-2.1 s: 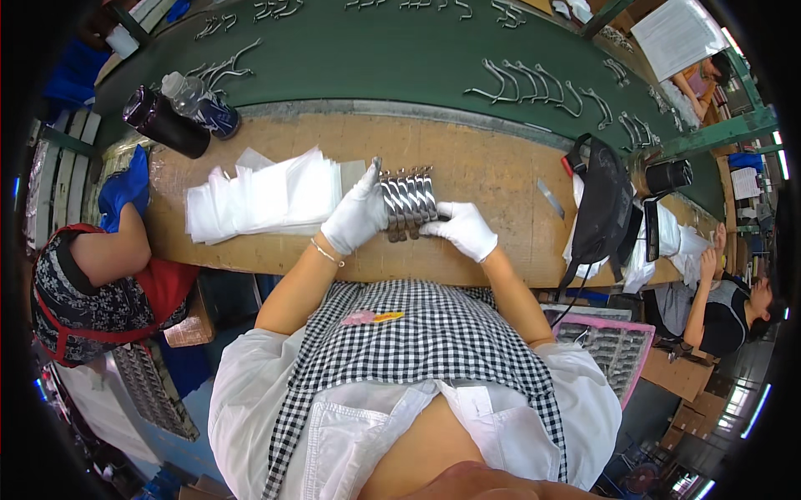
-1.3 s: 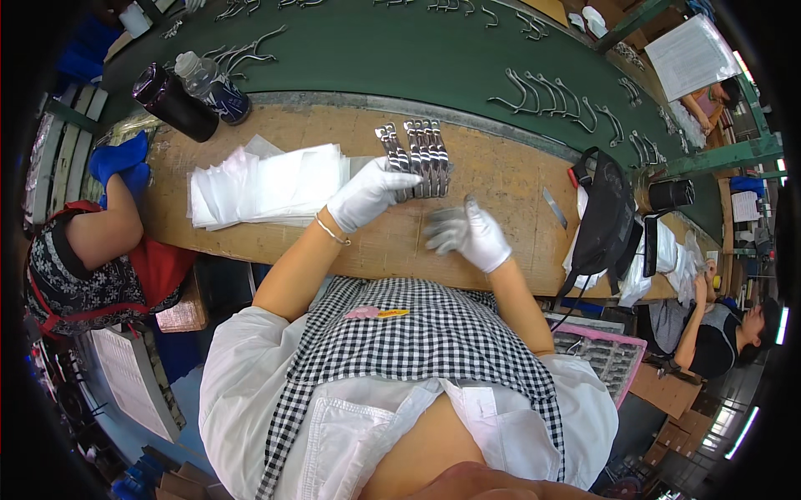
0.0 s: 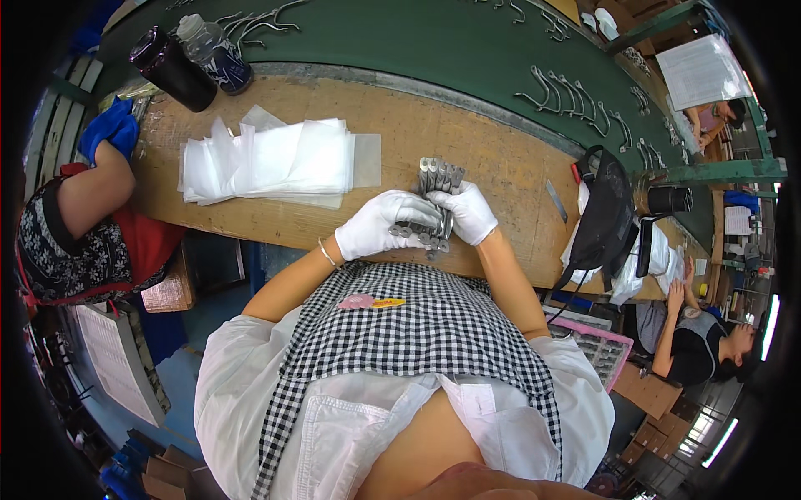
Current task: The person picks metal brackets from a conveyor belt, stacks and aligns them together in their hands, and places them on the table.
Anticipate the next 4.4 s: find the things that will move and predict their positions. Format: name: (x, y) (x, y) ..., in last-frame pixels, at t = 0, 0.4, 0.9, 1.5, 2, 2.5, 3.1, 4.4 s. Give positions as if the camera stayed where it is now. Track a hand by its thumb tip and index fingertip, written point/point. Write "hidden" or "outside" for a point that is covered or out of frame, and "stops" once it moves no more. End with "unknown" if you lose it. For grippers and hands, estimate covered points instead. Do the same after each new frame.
bunch of curved metal brackets: (436, 204) (418, 201) (434, 43) (470, 52) (474, 40) (504, 30) stops
bunch of curved metal brackets: (260, 25) (260, 25) (260, 25) (260, 25) (260, 25) (286, 22) (277, 20) (349, 15)
left hand: (425, 250)/(435, 226) (414, 247)/(425, 222) (368, 202)/(367, 182) (371, 209)/(373, 194) (368, 118)/(375, 100) (292, 37)/(268, 16) (280, 20)/(238, 26) (321, 33)/(303, 35)
right hand: (434, 194)/(426, 181) (423, 190)/(420, 179) (438, 36)/(438, 25) (520, 64)/(526, 61) (489, 75)/(477, 67) (487, 90)/(482, 79) (451, 81)/(443, 70) (364, 43)/(369, 38)

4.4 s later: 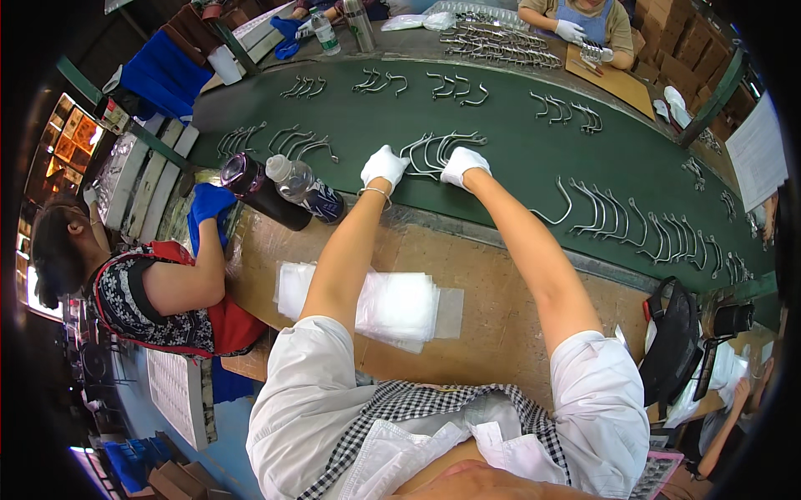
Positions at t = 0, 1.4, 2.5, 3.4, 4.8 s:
bunch of curved metal brackets: (432, 152) (491, 272) (494, 436) (520, 389) (508, 367)
left hand: (409, 159)/(392, 159) (454, 233)/(467, 235) (485, 332)/(513, 338) (507, 361)/(521, 335) (489, 394)/(501, 372)
right hand: (449, 176)/(455, 167) (492, 273)/(484, 254) (509, 379)/(520, 367) (547, 348)/(513, 362) (505, 344)/(495, 326)

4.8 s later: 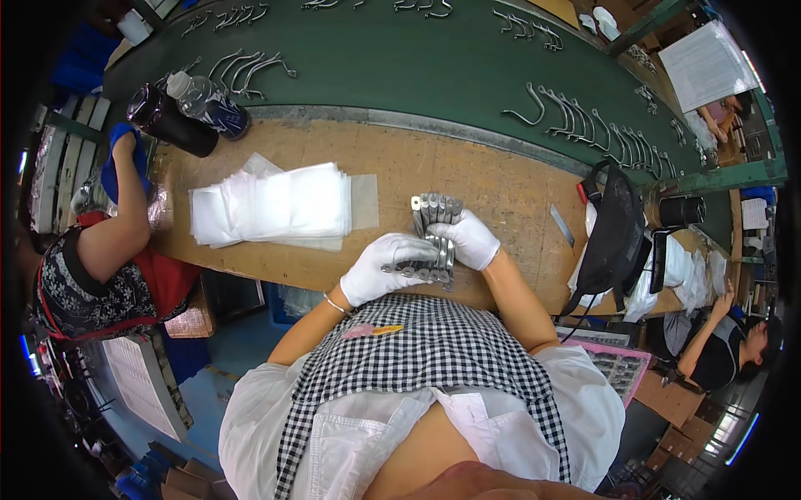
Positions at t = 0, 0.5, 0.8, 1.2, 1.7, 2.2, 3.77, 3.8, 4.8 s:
bunch of curved metal brackets: (436, 237) (435, 219) (444, 96) (446, 79) (538, 113) stops
bunch of curved metal brackets: (250, 72) (250, 72) (250, 72) (250, 72) (250, 72) (250, 72) (309, 76) (314, 76) (401, 88)
left hand: (425, 283)/(434, 257) (418, 259)/(415, 222) (399, 239)/(397, 218) (397, 240)/(403, 227) (399, 241)/(405, 229) (336, 99)/(324, 80) (299, 64)/(276, 61) (305, 64)/(281, 63) (376, 181)/(383, 189)
right hand: (433, 230)/(420, 213) (427, 210)/(420, 194) (428, 86)/(429, 72) (444, 64)/(442, 54) (523, 77)/(533, 59) (469, 202)/(471, 172) (453, 216)/(455, 187) (448, 208)/(452, 177) (414, 115)/(420, 105)

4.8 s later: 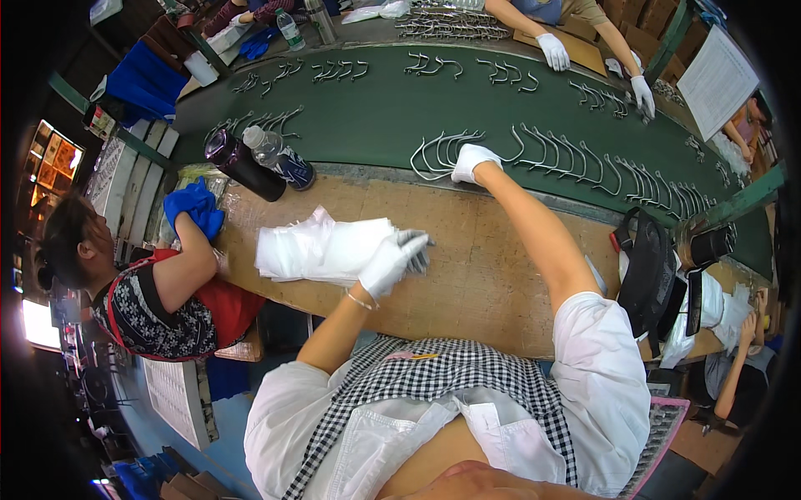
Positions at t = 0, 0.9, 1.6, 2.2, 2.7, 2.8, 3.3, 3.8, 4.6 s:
bunch of curved metal brackets: (446, 155) (437, 213) (462, 261) (466, 268) (457, 234) (453, 227) (473, 246) (479, 284) (462, 263)
left hand: (426, 236)/(432, 243) (413, 207)/(432, 201) (437, 220)/(465, 236) (448, 223)/(479, 239) (450, 241)/(470, 234) (455, 247)/(471, 231) (477, 285)/(482, 271) (474, 321)/(484, 312) (430, 316)/(430, 295)
right hand: (461, 177)/(467, 167) (454, 237)/(447, 230) (473, 286)/(471, 271) (470, 295)/(472, 284) (490, 274)/(492, 263) (493, 267)/(489, 270) (482, 260)/(458, 257) (477, 268)/(467, 260) (468, 254)/(459, 245)

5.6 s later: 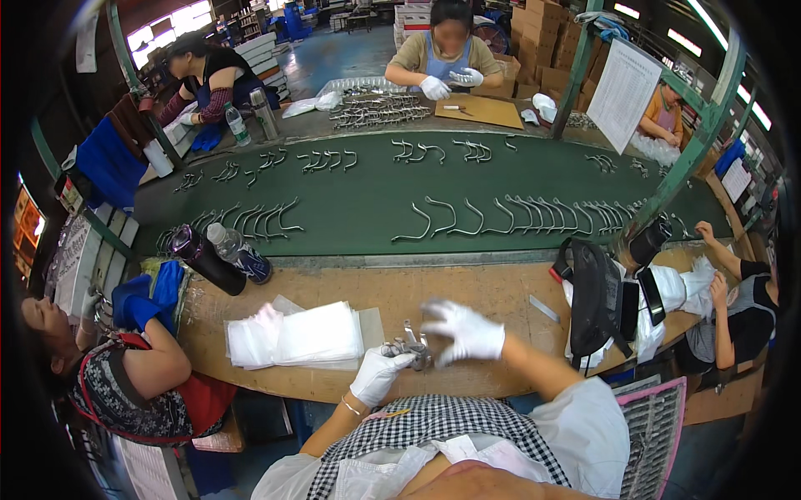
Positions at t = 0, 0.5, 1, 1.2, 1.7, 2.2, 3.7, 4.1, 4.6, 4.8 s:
single curved metal bracket: (408, 346) (511, 338) (640, 438) (622, 454) hidden hidden hidden hidden hidden hidden
bunch of curved metal brackets: (269, 221) (269, 221) (269, 221) (269, 221) (269, 221) (269, 221) (269, 221) (269, 221) (269, 221) (319, 218)
left hand: (413, 357)/(414, 354) (434, 344)/(455, 350) (417, 350)/(431, 356) (413, 345)/(426, 350) (412, 346)/(425, 349) (406, 347)/(419, 349) (422, 346)/(434, 346) (425, 350)/(437, 348) (360, 263)/(357, 259) (311, 222)/(294, 215)
right hand: (442, 359)/(429, 320) (538, 364)/(532, 359) (631, 449)/(633, 449) (621, 468)/(621, 468) (681, 422)/(681, 423) (630, 291)/(632, 276) (476, 343)/(471, 334) (472, 345)/(468, 338) stops

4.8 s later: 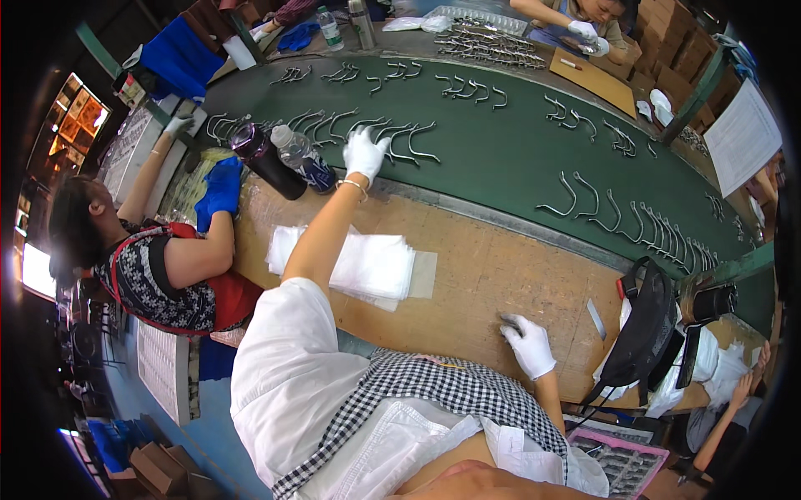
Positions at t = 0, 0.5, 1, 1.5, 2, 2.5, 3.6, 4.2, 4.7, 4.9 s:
bunch of curved metal brackets: (400, 141) (411, 143) (462, 154) (464, 157) (464, 165) (466, 187) (477, 265) (477, 251) (484, 282) (480, 281)
left hand: (391, 141)/(374, 130) (401, 144)/(379, 137) (435, 152)/(428, 142) (456, 281)/(460, 268) (462, 287)/(467, 279) (437, 228)/(449, 227) (470, 236)/(497, 252) (483, 294)/(493, 278) (479, 338)/(491, 325) (472, 334)/(487, 317)
right hand: (507, 328)/(507, 319) (511, 313)/(512, 300) (501, 206)/(517, 176) (466, 182)/(483, 168) (470, 192)/(480, 181) (469, 209)/(472, 199) (482, 305)/(498, 293) (499, 271)/(463, 272) (487, 280)/(477, 269) (483, 280)/(477, 267)

